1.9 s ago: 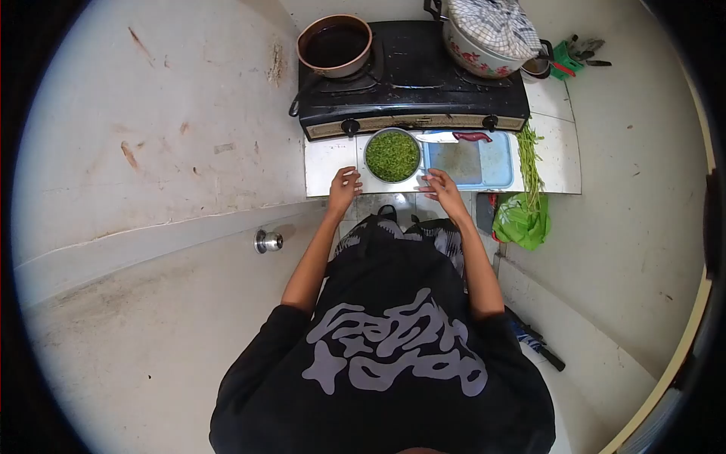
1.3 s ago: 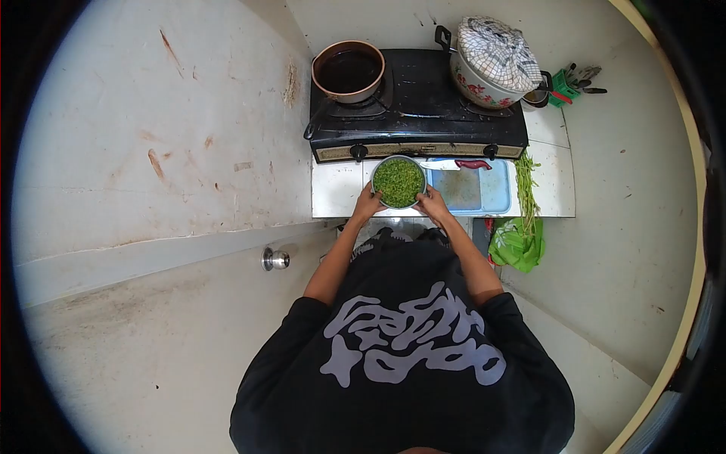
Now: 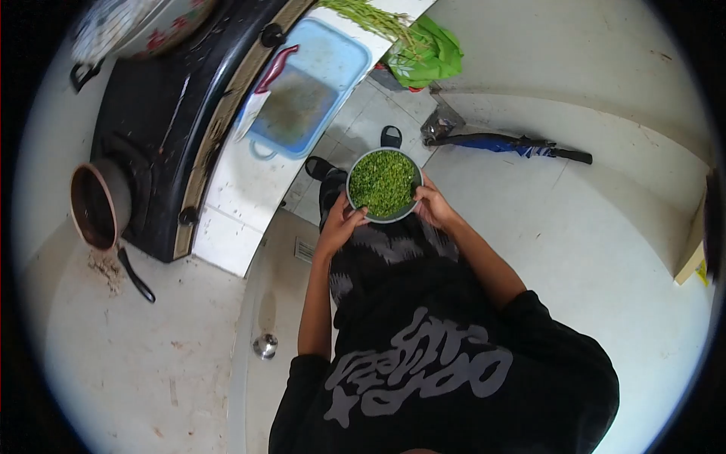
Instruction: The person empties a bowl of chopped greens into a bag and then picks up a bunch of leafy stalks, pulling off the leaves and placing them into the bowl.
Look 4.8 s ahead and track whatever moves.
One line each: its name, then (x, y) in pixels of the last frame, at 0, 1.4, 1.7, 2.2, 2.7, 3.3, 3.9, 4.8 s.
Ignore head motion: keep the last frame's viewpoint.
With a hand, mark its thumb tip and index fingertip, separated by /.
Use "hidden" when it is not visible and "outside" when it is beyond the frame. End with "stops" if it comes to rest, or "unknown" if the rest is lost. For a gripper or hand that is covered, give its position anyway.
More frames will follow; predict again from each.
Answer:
grey bowl: (383, 185) (458, 98) (456, 88) (444, 53) (427, 49) (434, 44) (445, 46) (432, 48)
chopped greens: (382, 183) (466, 83) (466, 74) (458, 42) (443, 40) (439, 34) (452, 25) (452, 25)
left hand: (366, 209)/(354, 183) (416, 57)/(410, 47) (414, 55)/(410, 60) (396, 59)/(398, 62) (388, 51)/(391, 53) (399, 50)/(400, 53) (427, 52)/(426, 43) (437, 54)/(441, 54)
right hand: (415, 197)/(404, 164) (467, 117)/(462, 107) (466, 107)/(461, 98) (460, 65)/(456, 57) (437, 55)/(440, 46) (434, 64)/(433, 39) (442, 60)/(456, 44) (444, 61)/(447, 48)

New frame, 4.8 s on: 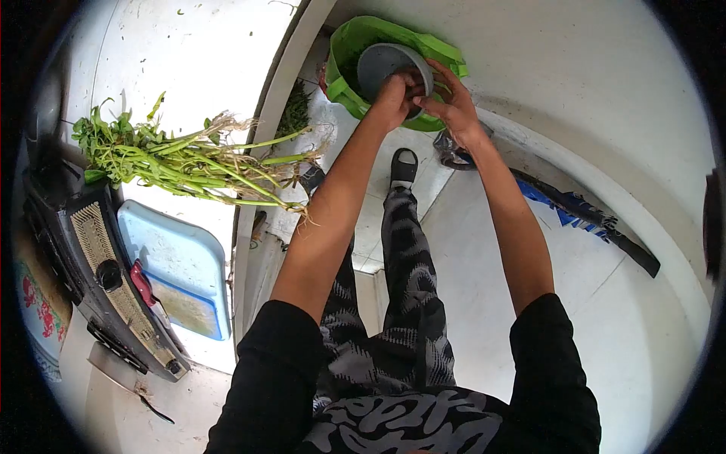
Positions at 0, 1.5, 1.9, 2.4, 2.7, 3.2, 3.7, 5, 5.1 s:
grey bowl: (392, 75) (393, 78) (404, 83) (395, 81) (397, 69) (400, 58) (398, 60) (400, 54) (395, 53)
left hand: (411, 77)/(422, 73) (352, 65)/(380, 53) (385, 82)/(374, 48) (383, 66)/(373, 59) (395, 64)/(371, 50) (414, 76)/(377, 38) (409, 62)/(370, 47) (401, 64)/(369, 38) (399, 62)/(365, 36)
right hand: (418, 103)/(427, 63) (415, 112)/(409, 67) (429, 100)/(422, 61) (428, 63)/(428, 37) (400, 48)/(384, 46) (411, 39)/(394, 34) (404, 45)/(388, 44) (384, 52)/(364, 50) (371, 67)/(362, 66)

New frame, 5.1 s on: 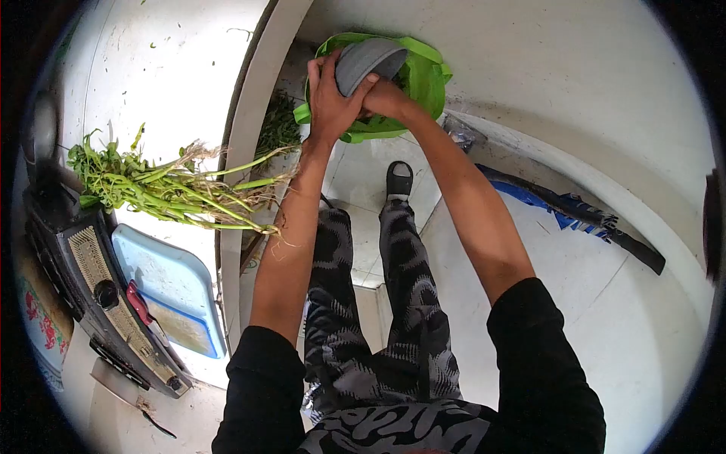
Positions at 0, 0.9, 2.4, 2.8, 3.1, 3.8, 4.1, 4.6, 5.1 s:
left hand: (373, 74)/(339, 51) (366, 72)/(338, 50) (376, 80)/(349, 44) (378, 87)/(350, 47) (363, 78)/(337, 49) (371, 71)/(346, 43) (352, 52)/(330, 52) (361, 65)/(332, 54) (363, 72)/(343, 43)
right hand: (349, 82)/(341, 81) (346, 89)/(348, 87) (370, 55)/(366, 48) (369, 56)/(359, 56) (360, 77)/(359, 79) (378, 41)/(369, 41) (361, 74)/(367, 68) (369, 57)/(367, 57) (360, 53)/(345, 56)

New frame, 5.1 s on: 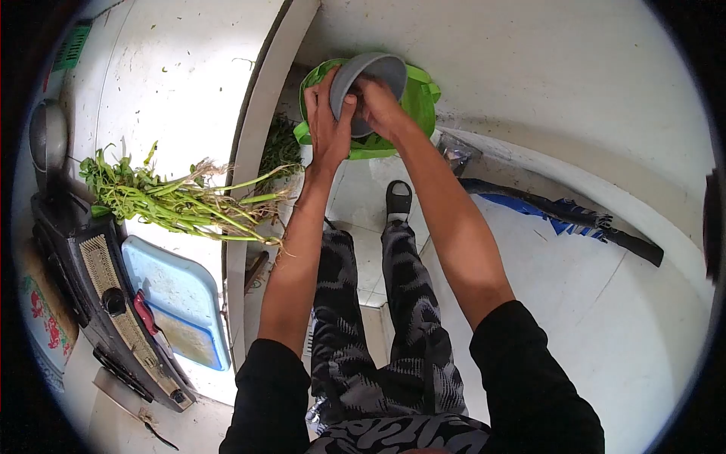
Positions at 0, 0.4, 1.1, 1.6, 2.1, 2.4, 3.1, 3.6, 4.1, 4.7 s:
grey bowl: (368, 90) (366, 93) (341, 97) (385, 157) (368, 296) (345, 354) (253, 424) (210, 396) (203, 385) (201, 383)
left hand: (354, 95)/(336, 68) (370, 107)/(345, 73) (333, 100)/(303, 81) (319, 166)/(329, 146) (308, 318)/(314, 280) (281, 397)/(284, 355) (235, 446)/(238, 419) (213, 417)/(207, 405) (209, 404)/(199, 392) (202, 403)/(195, 390)
right hand: (352, 77)/(339, 81) (364, 71)/(346, 75) (384, 111)/(399, 99) (428, 163)/(426, 138) (392, 282)/(404, 263) (359, 331)/(391, 315) (245, 431)/(243, 417) (204, 398)/(200, 386) (198, 391)/(195, 378) (194, 388)/(192, 370)

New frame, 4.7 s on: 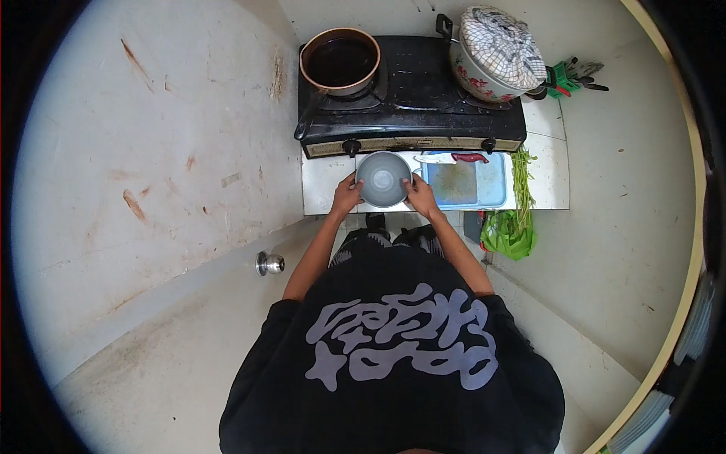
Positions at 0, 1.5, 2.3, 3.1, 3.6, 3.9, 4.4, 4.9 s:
left hand: (364, 180)/(363, 170) (481, 212)/(479, 203) (442, 191)/(428, 173) (456, 189)/(445, 171) (511, 189)/(511, 182) (523, 196)/(525, 188) (519, 201)/(523, 191) (526, 196)/(525, 189)
right hand: (404, 180)/(408, 175) (515, 243)/(509, 240) (506, 195)/(507, 185) (517, 196)/(519, 189) (534, 220)/(535, 218) (535, 212)/(537, 210) (530, 207)/(531, 204) (553, 197)/(551, 194)

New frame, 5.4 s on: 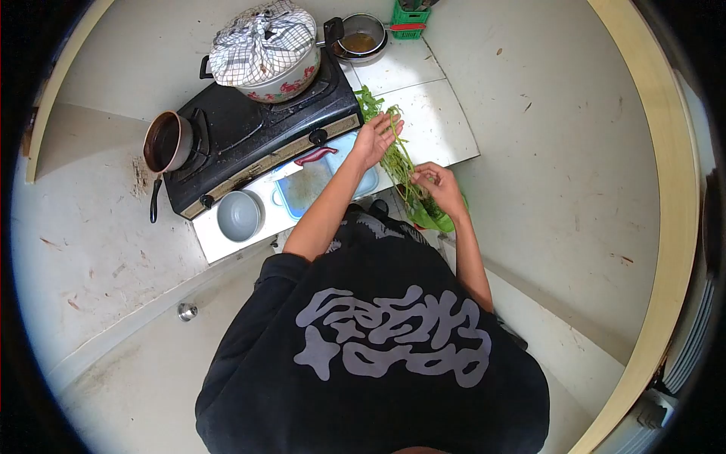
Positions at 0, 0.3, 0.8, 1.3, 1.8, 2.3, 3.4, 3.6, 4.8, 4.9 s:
single leafy stalk: (399, 154) (396, 156) (370, 157) (293, 182) (235, 202) (254, 196) (258, 191) stops
left hand: (382, 114)/(390, 114) (375, 112)/(379, 103) (328, 138)/(334, 126) (243, 191)/(240, 178) (185, 215)/(185, 204) (217, 206)/(219, 202) (262, 192)/(267, 185) (288, 187)/(294, 180) (385, 167)/(384, 159) (384, 167)/(383, 158)
right hand: (417, 177)/(415, 173) (423, 193)/(424, 188) (417, 187)/(418, 182) (335, 185)/(336, 179) (263, 194)/(263, 190) (274, 184)/(272, 179) (335, 193)/(340, 181) (355, 196)/(359, 186) (397, 177)/(401, 175) (392, 176)/(397, 172)

